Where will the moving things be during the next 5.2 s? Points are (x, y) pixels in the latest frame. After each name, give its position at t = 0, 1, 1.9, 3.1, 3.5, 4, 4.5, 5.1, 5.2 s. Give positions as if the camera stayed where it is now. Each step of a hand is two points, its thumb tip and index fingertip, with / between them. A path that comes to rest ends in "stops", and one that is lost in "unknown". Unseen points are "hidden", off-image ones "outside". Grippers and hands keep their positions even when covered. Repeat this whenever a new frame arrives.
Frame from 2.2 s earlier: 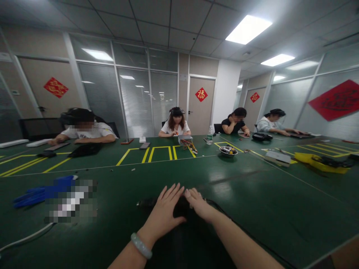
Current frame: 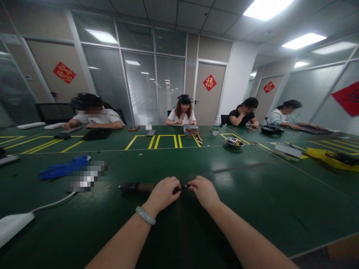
black electric screwdriver: (149, 188) (150, 187) (150, 188) (225, 179) (234, 178) (234, 178) (234, 178) (224, 177) (219, 178)
black power cable: (188, 187) (186, 189) (186, 189) hidden (299, 209) (299, 209) (299, 209) (293, 211) (281, 208)
left hand: (179, 192)/(180, 190) (181, 192)/(181, 191) (181, 192)/(181, 188) (185, 198)/(188, 179) stops
right hand: (191, 185)/(188, 184) (187, 190)/(187, 190) (186, 190)/(185, 191) (254, 183)/(252, 185) (252, 186)/(247, 173) (174, 214)/(179, 181) (236, 177)/(244, 165) (249, 179)/(244, 176) unknown

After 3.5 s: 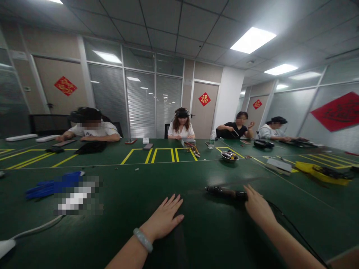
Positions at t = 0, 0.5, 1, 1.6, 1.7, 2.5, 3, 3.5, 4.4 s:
black electric screwdriver: (230, 194) (230, 194) (230, 194) (221, 193) (216, 194) (155, 202) (147, 201) stops
black power cable: (294, 228) (294, 228) (294, 228) (288, 227) (278, 225) (198, 206) (191, 198) (190, 202) (183, 203)
right hand: (248, 202)/(243, 188) (172, 235)/(177, 198) (232, 192)/(240, 180) (245, 195)/(240, 191) unknown

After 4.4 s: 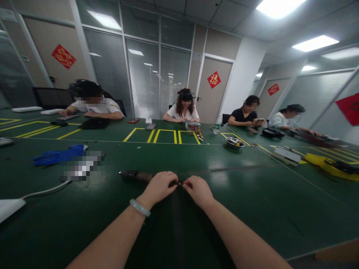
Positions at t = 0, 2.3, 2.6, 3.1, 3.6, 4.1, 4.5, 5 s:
black electric screwdriver: (148, 178) (242, 177) (242, 177) (242, 177) (242, 177) (242, 177) (242, 177) (196, 177)
black power cable: (182, 184) (281, 198) (281, 198) (281, 198) (281, 198) (281, 198) (312, 217) (272, 220)
left hand: (176, 185)/(177, 184) (174, 189)/(179, 173) (174, 189)/(179, 176) (174, 190)/(179, 176) (174, 188)/(180, 177) (175, 187)/(180, 178) (175, 187)/(180, 178) (185, 195)/(187, 172)

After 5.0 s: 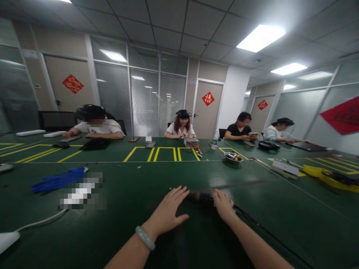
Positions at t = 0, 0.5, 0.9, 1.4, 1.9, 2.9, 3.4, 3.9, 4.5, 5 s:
black electric screwdriver: (197, 197) (155, 204) (156, 204) (146, 200) (147, 201) (149, 202) (150, 202) (149, 202) (151, 202) (198, 197)
black power cable: (268, 235) (199, 209) (208, 198) (195, 197) (193, 202) (185, 204) (185, 203) (183, 204) hidden hidden
left hand: (188, 217)/(189, 191) (184, 213)/(186, 195) (185, 211)/(185, 199) (174, 205)/(177, 195) (176, 203)/(177, 200) (179, 207)/(178, 204) (179, 207)/(179, 204) (179, 207)/(178, 204) (177, 208)/(182, 185) (178, 210)/(178, 184)
right hand: (214, 192)/(211, 193) (197, 217)/(201, 203) (210, 199)/(212, 200) (197, 200)/(198, 198) (194, 204)/(194, 206) (187, 206)/(187, 207) (187, 205)/(186, 208) (185, 204)/(185, 206) (188, 202)/(185, 204) unknown

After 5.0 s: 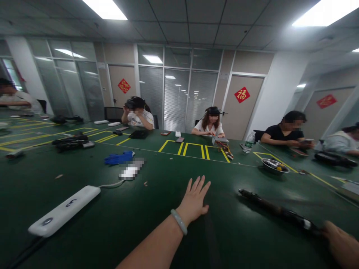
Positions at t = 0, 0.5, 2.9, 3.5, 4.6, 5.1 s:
black electric screwdriver: (232, 200) (285, 209) (249, 198) (193, 198) (185, 190) (184, 188)
black power cable: hidden hidden (328, 252) hidden (225, 196) (215, 200)
left hand: (210, 207)/(211, 182) (209, 205)/(206, 191) (221, 210)/(217, 185) (217, 212)/(220, 195) (209, 203)/(213, 196) (210, 202)/(211, 199)

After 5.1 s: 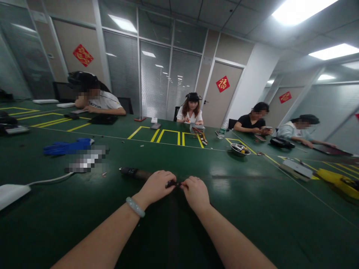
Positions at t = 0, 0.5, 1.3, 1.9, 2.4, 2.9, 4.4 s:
black electric screwdriver: (147, 176) (146, 177) (146, 177) (148, 177) (223, 181) (239, 184) (239, 184)
black power cable: (181, 185) (179, 185) (176, 184) (221, 188) (250, 191) (282, 210) (282, 210)
left hand: (175, 187)/(176, 184) (175, 187)/(176, 184) (175, 186)/(176, 185) (173, 186)/(180, 169) (171, 189)/(172, 165) unknown
right hand: (183, 185)/(183, 187) (183, 187)/(183, 187) (181, 185)/(181, 186) (184, 183)/(182, 183) (252, 190)/(251, 192) (248, 183)/(266, 174) (169, 181)/(169, 172)

